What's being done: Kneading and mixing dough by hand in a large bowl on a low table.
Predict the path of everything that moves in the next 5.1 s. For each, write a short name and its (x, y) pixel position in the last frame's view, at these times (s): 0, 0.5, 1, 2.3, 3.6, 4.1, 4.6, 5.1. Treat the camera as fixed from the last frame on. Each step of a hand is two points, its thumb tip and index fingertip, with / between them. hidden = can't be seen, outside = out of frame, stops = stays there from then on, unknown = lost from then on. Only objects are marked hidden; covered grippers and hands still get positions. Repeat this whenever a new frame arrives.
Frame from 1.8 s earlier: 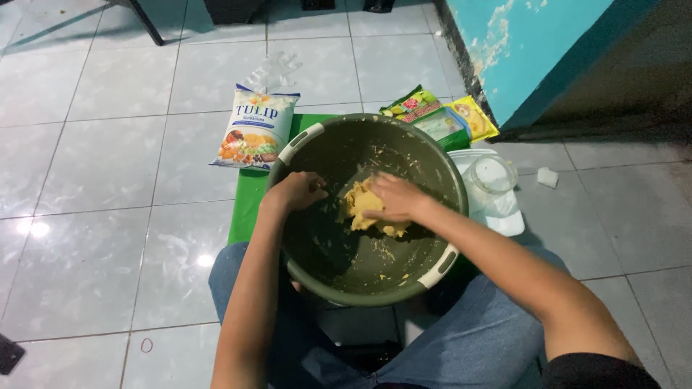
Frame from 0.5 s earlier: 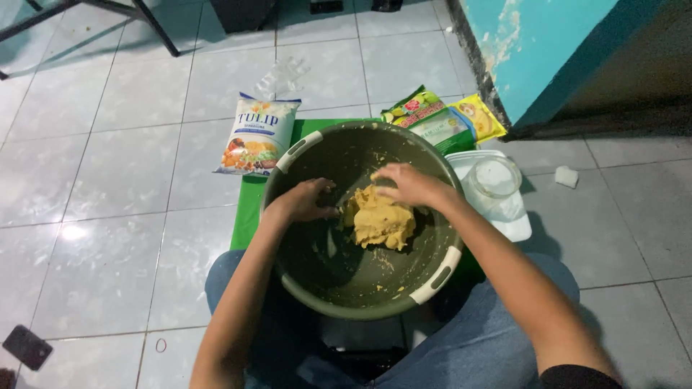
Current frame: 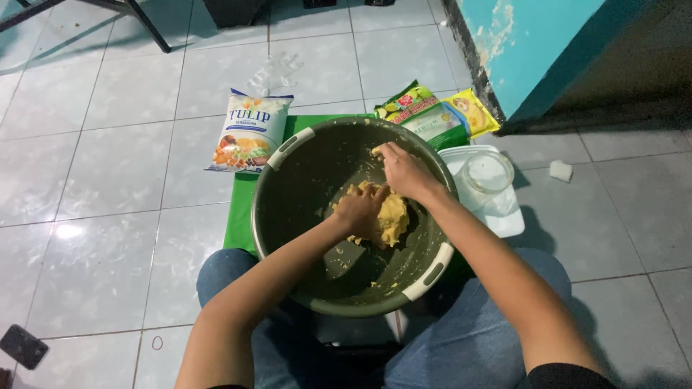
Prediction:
yellow dough lump: (382, 217) (378, 213) (364, 213) (354, 220) (317, 229) (352, 228) (359, 230) (327, 228)
large dark green plastic bowl: (355, 216) (354, 219) (350, 220) (350, 221) (348, 224) stops
left hand: (384, 249)/(385, 184) (368, 227)/(371, 208) (326, 237)/(318, 211) (329, 211)/(324, 208) (294, 265)/(298, 255) (391, 249)/(375, 184) (387, 244)/(378, 215) (338, 229)/(324, 218)
right hand: (387, 163)/(379, 156) (390, 171)/(382, 165) (384, 171)/(376, 166) (384, 173)/(376, 169) (379, 179)/(374, 172) (380, 170)/(373, 166) stops

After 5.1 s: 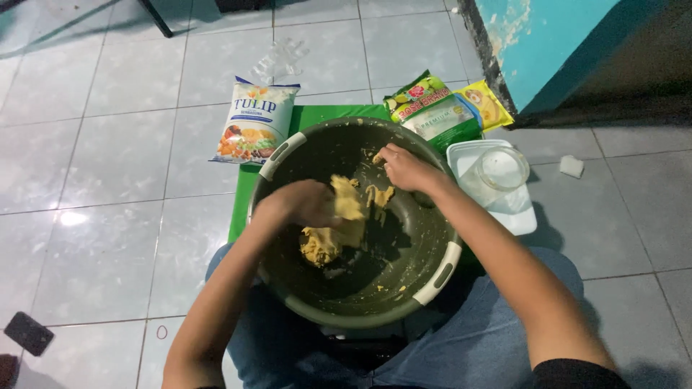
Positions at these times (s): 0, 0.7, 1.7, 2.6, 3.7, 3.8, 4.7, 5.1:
yellow dough lump: (333, 221) (319, 230) (322, 236) (321, 228) stops
left hand: (345, 223)/(329, 212) (330, 238)/(320, 193) (343, 207)/(335, 202) (315, 225)/(322, 192) (319, 220)/(321, 191) stops
right hand: (389, 166)/(382, 162) (385, 166)/(380, 163) (377, 196)/(365, 187) (377, 192)/(380, 191) (401, 226)/(406, 218) (402, 233)/(407, 226) (359, 189)/(358, 186) (350, 187)/(343, 180)

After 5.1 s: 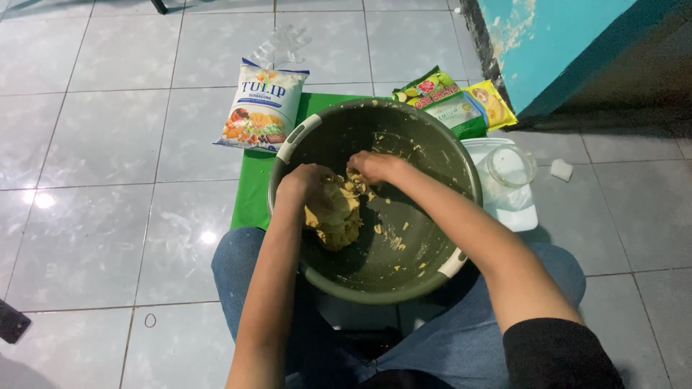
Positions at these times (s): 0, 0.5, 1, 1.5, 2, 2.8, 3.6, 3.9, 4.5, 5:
left hand: (330, 208)/(334, 179) (332, 208)/(334, 179) (331, 207)/(333, 178) (333, 207)/(334, 179) (333, 205)/(336, 179) (334, 206)/(335, 179) (335, 208)/(338, 181) (335, 206)/(336, 179) (337, 206)/(339, 180) (343, 153)/(340, 146)
right hand: (359, 179)/(351, 172) (379, 216)/(378, 211) (397, 254)/(392, 250) (357, 167)/(359, 162) (373, 169)/(372, 171) (399, 247)/(395, 246) (349, 170)/(356, 170) (380, 167)/(390, 172) (403, 251)/(400, 250) (411, 128)/(380, 146)

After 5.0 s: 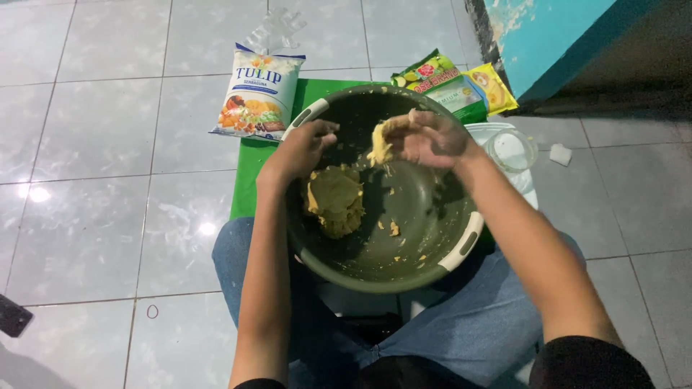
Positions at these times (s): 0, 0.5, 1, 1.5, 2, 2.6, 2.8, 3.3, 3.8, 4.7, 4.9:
large dark green plastic bowl: (382, 188) (383, 190) (384, 190) (383, 188) (385, 191) (386, 188) (386, 172) (380, 177) (385, 178) stops
left hand: (341, 139)/(338, 132) (340, 127)/(339, 114) (339, 120)/(337, 111) (339, 117)/(338, 108) (331, 114)/(339, 110) (340, 115)/(339, 112) (329, 108)/(332, 108) (336, 107)/(343, 104) (337, 110)/(340, 104) (338, 114)/(326, 94) (338, 117)/(329, 103)
right hand: (411, 111)/(379, 130) (355, 180)/(353, 174) (346, 195)/(357, 185) (357, 137)/(375, 127) (352, 139)/(356, 159) (341, 244)/(353, 202) (347, 150)/(351, 136) (388, 84)/(365, 117) (349, 132)/(360, 117) (353, 124)/(363, 106) (376, 225)/(356, 193)

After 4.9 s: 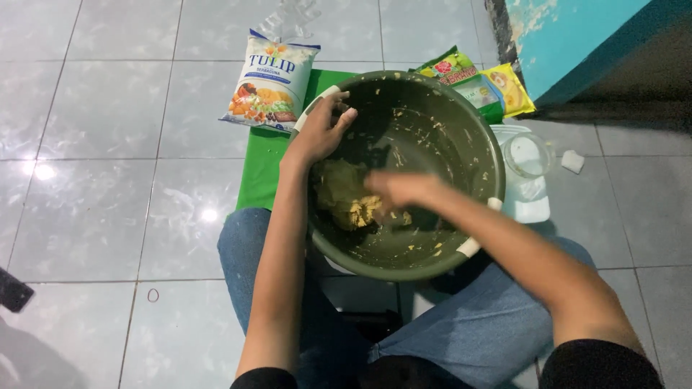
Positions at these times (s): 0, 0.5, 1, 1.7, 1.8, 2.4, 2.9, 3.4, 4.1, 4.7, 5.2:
large dark green plastic bowl: (400, 175) (401, 174) (401, 176) (402, 176) (403, 177) (399, 180) (380, 167) stops
left hand: (356, 107)/(347, 93) (359, 110)/(348, 90) (357, 112)/(344, 89) (361, 127)/(361, 114) (363, 127)/(362, 113) (363, 126)/(365, 106) (339, 126)/(345, 108) (349, 133)/(352, 120) (365, 132)/(351, 124) stops
right hand: (386, 221)/(367, 187) (386, 110)/(384, 97) (353, 169)/(369, 126) (365, 226)/(376, 193) (362, 166)/(373, 154) (351, 162)/(367, 120) (384, 138)/(388, 126) (517, 163)/(515, 164) (523, 177)/(525, 169) (531, 190)/(534, 179) (537, 181)/(537, 174)

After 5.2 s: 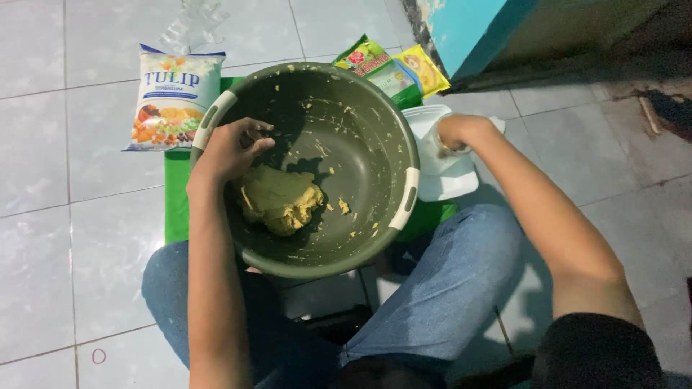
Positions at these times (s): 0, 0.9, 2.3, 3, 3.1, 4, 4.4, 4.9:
clear plastic jar: (443, 147) (461, 136) stops
right hand: (460, 154)/(459, 146) (339, 70)/(348, 65) (347, 96)/(357, 109) (348, 97)/(321, 90) (327, 100)/(323, 94) (322, 93)/(339, 96) (324, 95)/(336, 97) (325, 99)/(331, 104)

